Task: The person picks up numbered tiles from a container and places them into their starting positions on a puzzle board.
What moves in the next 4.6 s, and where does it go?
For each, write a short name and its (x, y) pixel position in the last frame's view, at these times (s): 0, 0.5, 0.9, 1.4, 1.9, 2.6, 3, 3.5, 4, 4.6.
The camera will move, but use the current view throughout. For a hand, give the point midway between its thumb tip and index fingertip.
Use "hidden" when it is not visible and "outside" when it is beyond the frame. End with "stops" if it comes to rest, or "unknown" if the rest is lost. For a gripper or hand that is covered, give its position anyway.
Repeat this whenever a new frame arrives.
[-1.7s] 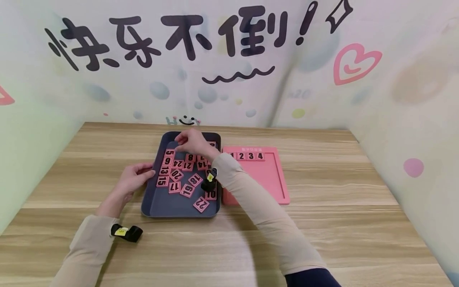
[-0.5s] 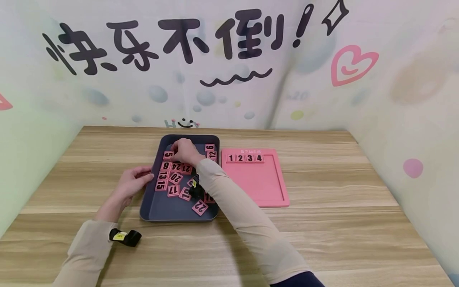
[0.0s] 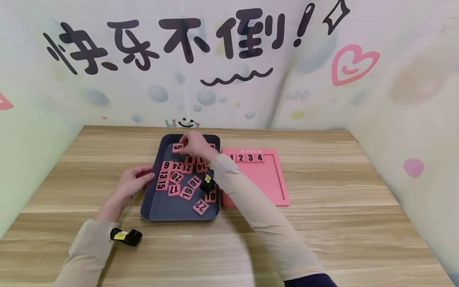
pink number 5 tile: (177, 147) (205, 148) (234, 155) (257, 171) (263, 174) (263, 172) (269, 167) (270, 161) (269, 158) (269, 157)
right hand: (178, 148) (205, 149) (234, 156) (258, 172) (263, 175) (266, 176) (271, 171) (272, 163) (272, 160) (267, 153)

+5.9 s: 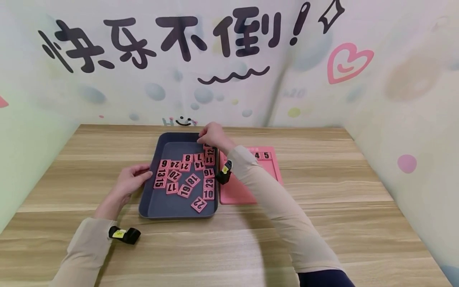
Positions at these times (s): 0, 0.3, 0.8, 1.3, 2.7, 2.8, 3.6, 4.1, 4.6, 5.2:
pink number 6 tile: (208, 146) (204, 146) (199, 147) (193, 148) (224, 146) (228, 150) (232, 167) (229, 166) stops
right hand: (199, 142) (201, 145) (195, 145) (192, 143) (220, 149) (224, 152) (230, 171) (231, 171) (231, 169) (210, 147)

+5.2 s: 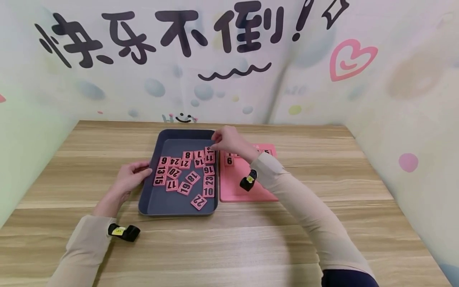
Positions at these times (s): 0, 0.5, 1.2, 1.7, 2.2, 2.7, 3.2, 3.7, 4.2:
pink number 7 tile: (199, 154) (199, 154) (199, 155) (199, 155) (199, 155) (196, 154) (199, 147) (215, 148) (236, 161)
right hand: (211, 145) (192, 145) (197, 152) (199, 153) (198, 153) (195, 153) (198, 147) (215, 148) (235, 162)

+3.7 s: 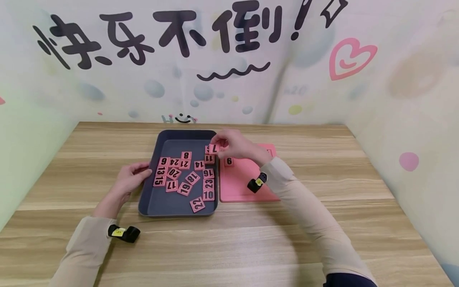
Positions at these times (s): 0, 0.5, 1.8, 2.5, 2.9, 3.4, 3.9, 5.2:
pink number 7 tile: (214, 148) (235, 161) (245, 171) (243, 167) (240, 165) (239, 161) stops
right hand: (214, 149) (235, 162) (241, 171) (246, 172) (244, 170) (243, 167) (217, 148) (183, 155)

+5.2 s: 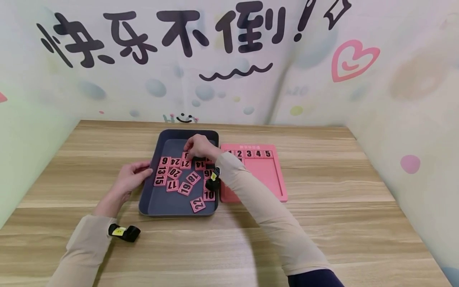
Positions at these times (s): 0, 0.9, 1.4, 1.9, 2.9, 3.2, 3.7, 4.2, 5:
pink number 8 tile: (186, 155) (190, 149) (213, 147) (241, 162) (254, 175) (254, 174) (256, 171) (250, 161) (250, 161)
right hand: (185, 155) (190, 151) (213, 149) (241, 164) (254, 175) (255, 174) (256, 172) (253, 164) (238, 153)

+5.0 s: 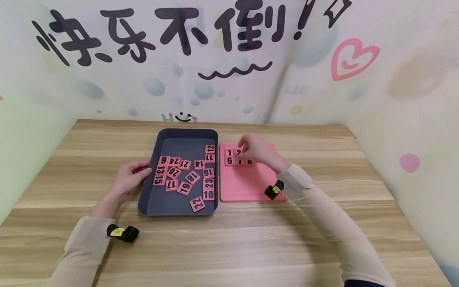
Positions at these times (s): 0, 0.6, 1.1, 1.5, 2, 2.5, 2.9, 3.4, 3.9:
pink number 9 tile: (164, 159) (164, 159) (164, 159) (163, 159) (163, 157) (191, 146) (228, 147) (257, 158) (260, 160)
right hand: (238, 153) (182, 150) (167, 156) (164, 158) (163, 157) (191, 146) (228, 148) (256, 160) (260, 163)

